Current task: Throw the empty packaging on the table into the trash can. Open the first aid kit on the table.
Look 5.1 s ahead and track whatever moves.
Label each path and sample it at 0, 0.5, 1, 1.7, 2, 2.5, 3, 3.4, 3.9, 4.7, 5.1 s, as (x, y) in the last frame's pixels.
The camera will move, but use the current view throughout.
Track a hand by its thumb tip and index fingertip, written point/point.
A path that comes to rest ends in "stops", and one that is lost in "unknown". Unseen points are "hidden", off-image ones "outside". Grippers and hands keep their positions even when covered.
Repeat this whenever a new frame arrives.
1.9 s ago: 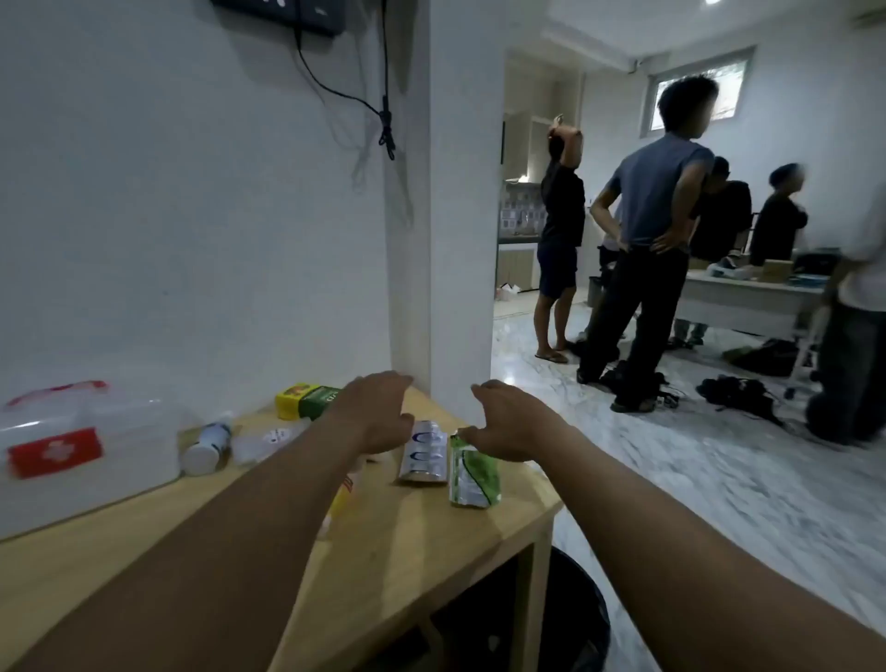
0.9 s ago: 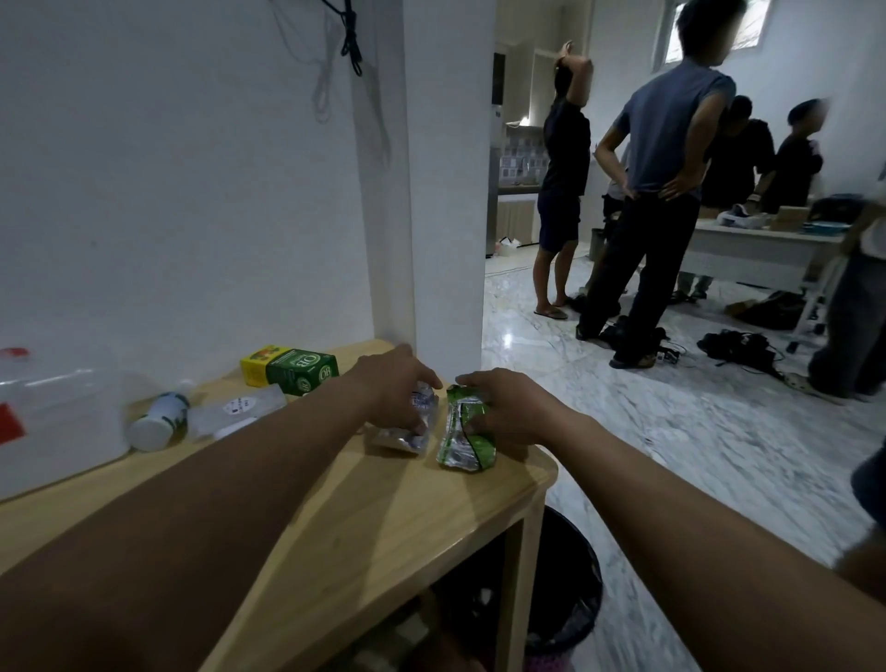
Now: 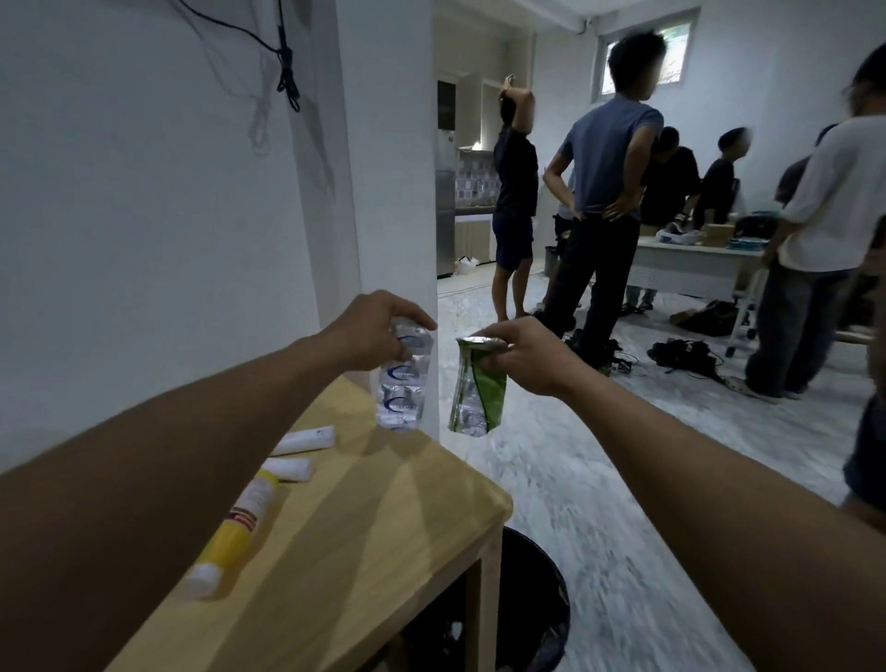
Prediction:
silver blister pack: (403, 380) (472, 387) (483, 454) hidden hidden hidden hidden hidden hidden hidden hidden
green foil wrapper: (479, 388) (520, 406) (521, 502) (510, 635) (510, 635) hidden hidden hidden hidden hidden hidden
left hand: (415, 361)/(433, 326) (479, 374)/(489, 356) (496, 436)/(504, 433) (491, 427)/(493, 407) (445, 379)/(437, 349) (187, 328)/(166, 279) outside outside outside outside outside
right hand: (487, 360)/(469, 346) (526, 386)/(513, 376) (528, 475)/(517, 470) (525, 445)/(532, 439) (494, 374)/(506, 366) (298, 318)/(326, 283) outside/(41, 337) outside outside outside outside

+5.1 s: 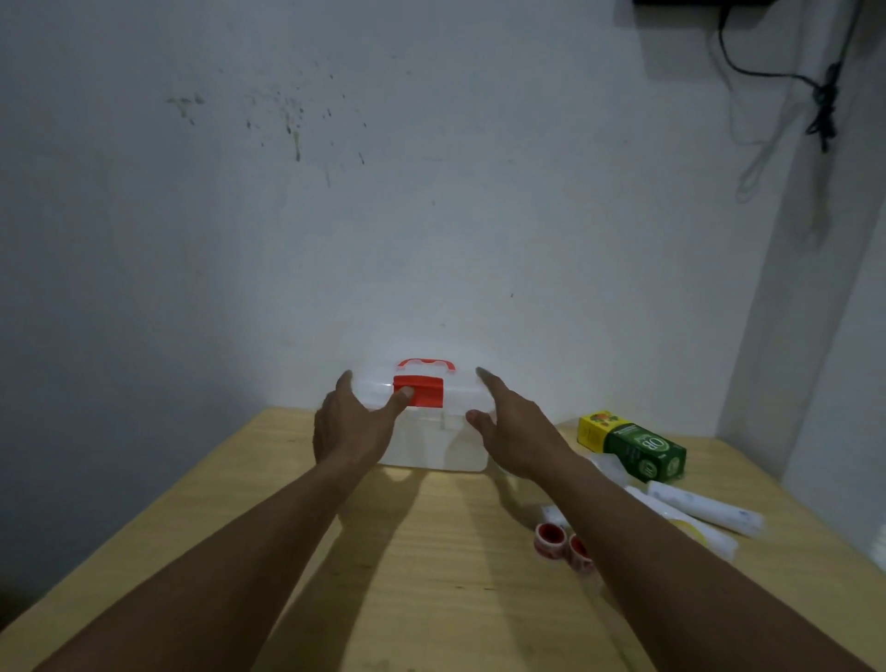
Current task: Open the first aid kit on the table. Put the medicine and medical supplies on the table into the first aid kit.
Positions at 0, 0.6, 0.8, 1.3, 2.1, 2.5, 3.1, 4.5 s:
green and yellow medicine box: (631, 445) (631, 445) (631, 445) (631, 445) (631, 445) (626, 441) (619, 437) (453, 421)
left hand: (412, 385)/(351, 370) (402, 359)/(342, 346) (360, 337)/(331, 328) (366, 337)/(343, 298) (382, 340)/(356, 307) (443, 420)/(427, 384) (445, 427)/(429, 396) (377, 411)/(364, 386)
right hand: (469, 410)/(482, 367) (473, 373)/(493, 361) (474, 360)/(497, 348) (472, 378)/(504, 322) (484, 372)/(502, 331) (545, 395)/(555, 368) (644, 461)/(650, 440) (461, 405)/(458, 395)

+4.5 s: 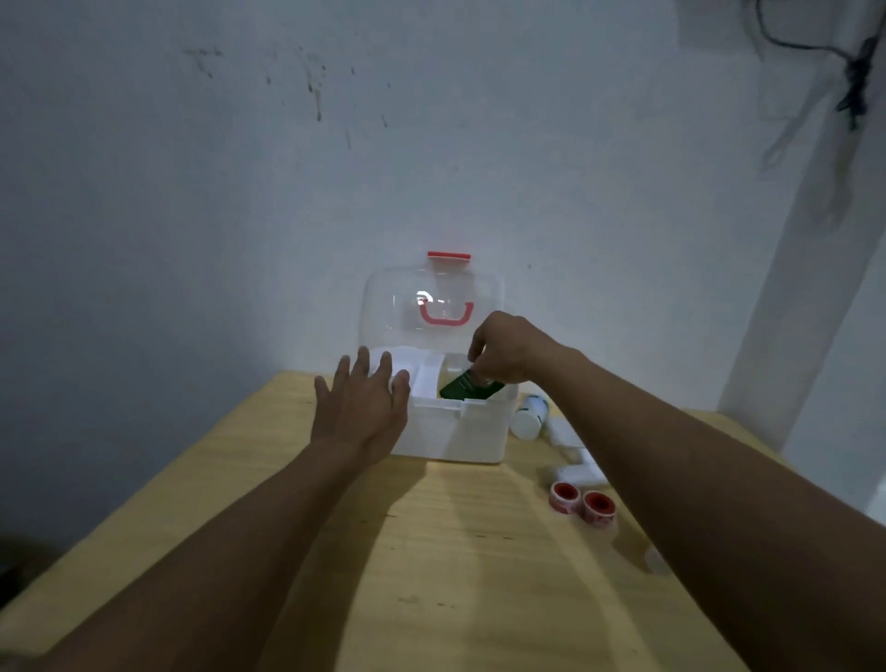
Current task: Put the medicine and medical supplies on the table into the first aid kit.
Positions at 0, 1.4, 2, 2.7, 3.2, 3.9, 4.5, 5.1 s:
flat white gauze packet: (561, 431) (573, 428) (541, 348) (461, 385) (460, 387) hidden hidden hidden
long and short white bandage rolls: (581, 471) (581, 471) (581, 471) (581, 471) (581, 471) (581, 471) (582, 468) (581, 427)
left hand: (401, 373)/(386, 350) (429, 379)/(415, 362) (412, 374)/(399, 350) (412, 375)/(401, 351) (411, 376)/(401, 357) (425, 368)/(408, 347) (441, 384)/(428, 359) (418, 376)/(410, 357)
right hand: (480, 370)/(476, 362) (615, 448)/(592, 412) (571, 364)/(565, 331) (471, 385)/(482, 368) (470, 374)/(473, 378) (522, 342)/(517, 350) (612, 489)/(587, 454) (604, 443)/(603, 417)

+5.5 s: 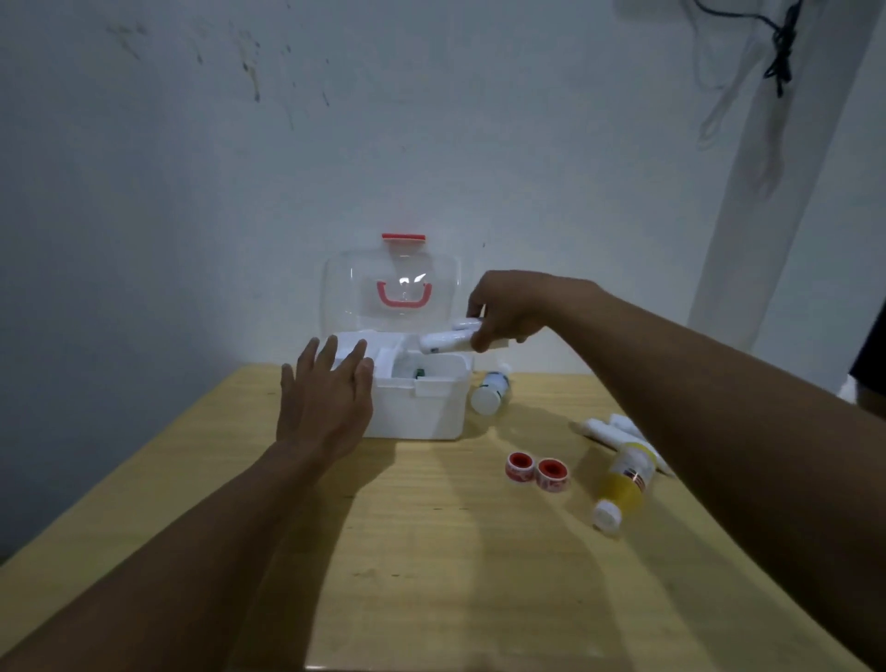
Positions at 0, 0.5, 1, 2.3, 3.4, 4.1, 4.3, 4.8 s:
long and short white bandage rolls: (457, 338) (422, 367) (429, 376) hidden hidden hidden hidden hidden
pair of long white bandage rolls: (622, 438) hidden hidden (654, 445) (457, 348) (421, 371) (420, 371) hidden
left hand: (362, 361)/(358, 340) (365, 363)/(360, 344) (362, 362)/(360, 343) (403, 368)/(388, 353) (364, 357)/(358, 339) (363, 358)/(359, 342) (363, 358)/(359, 340) (370, 356)/(368, 339)
right hand: (476, 345)/(477, 328) (431, 370)/(429, 359) (426, 365)/(406, 370) (640, 442)/(662, 428) (472, 361)/(469, 342) (410, 371)/(409, 373) (418, 363)/(404, 369) (491, 341)/(498, 347)

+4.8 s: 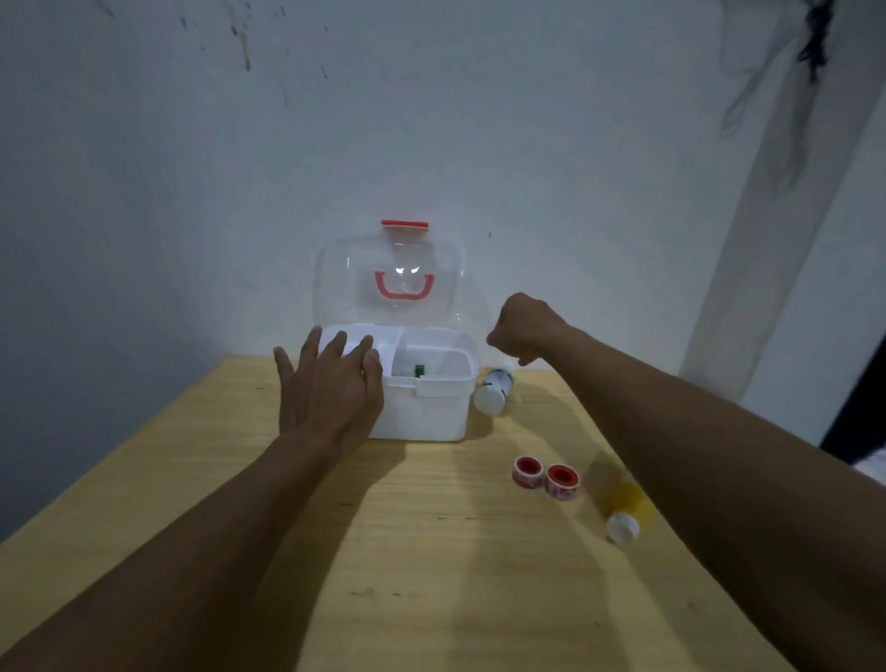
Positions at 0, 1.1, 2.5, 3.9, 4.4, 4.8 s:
white medicine bottle with blue-green label: (493, 391) (447, 296) (453, 342) stops
yellow bottle with white cap: (630, 510) (630, 510) (630, 510) (440, 340) (442, 361) (438, 363)
left hand: (370, 352)/(367, 333) (368, 356)/(368, 339) (390, 363)/(378, 337) (374, 362)/(369, 339) stops
right hand: (498, 337)/(505, 343) (427, 300)/(445, 252) (659, 462)/(613, 452) (431, 316)/(434, 286) (438, 353)/(456, 334) (533, 381)/(530, 381)

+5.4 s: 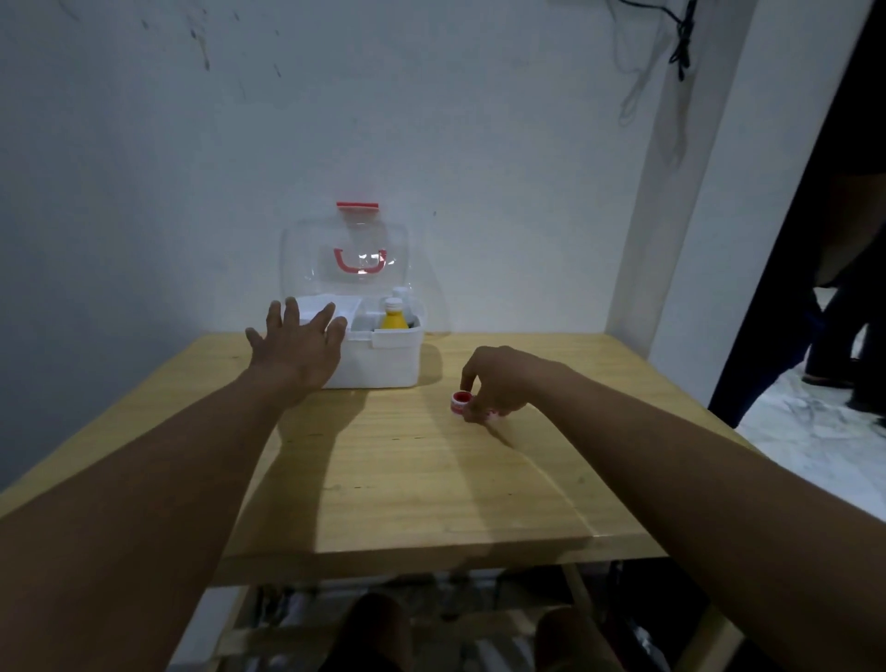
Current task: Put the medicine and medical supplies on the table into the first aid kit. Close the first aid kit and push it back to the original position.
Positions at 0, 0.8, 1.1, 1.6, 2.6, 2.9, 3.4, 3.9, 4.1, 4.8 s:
pair of red and white tape rolls: (473, 406) (441, 329) (365, 278) (302, 293) (305, 308) (307, 305) (307, 305) (307, 305) (307, 305) hidden
left hand: (340, 320)/(327, 301) (309, 311)/(291, 293) (310, 316)/(284, 297) (308, 319)/(279, 295) (309, 321)/(282, 298) (300, 299)/(284, 283) (317, 237)/(306, 204) (305, 221)/(299, 223) (288, 254)/(296, 253) (313, 306)/(306, 288)
right hand: (469, 408)/(473, 402) (419, 329)/(441, 336) (349, 283)/(367, 282) (292, 296)/(295, 286) (316, 300)/(315, 293) (330, 260)/(325, 261) (399, 220)/(411, 210) (398, 228)/(409, 220) (402, 271)/(400, 247) (349, 313)/(391, 294)

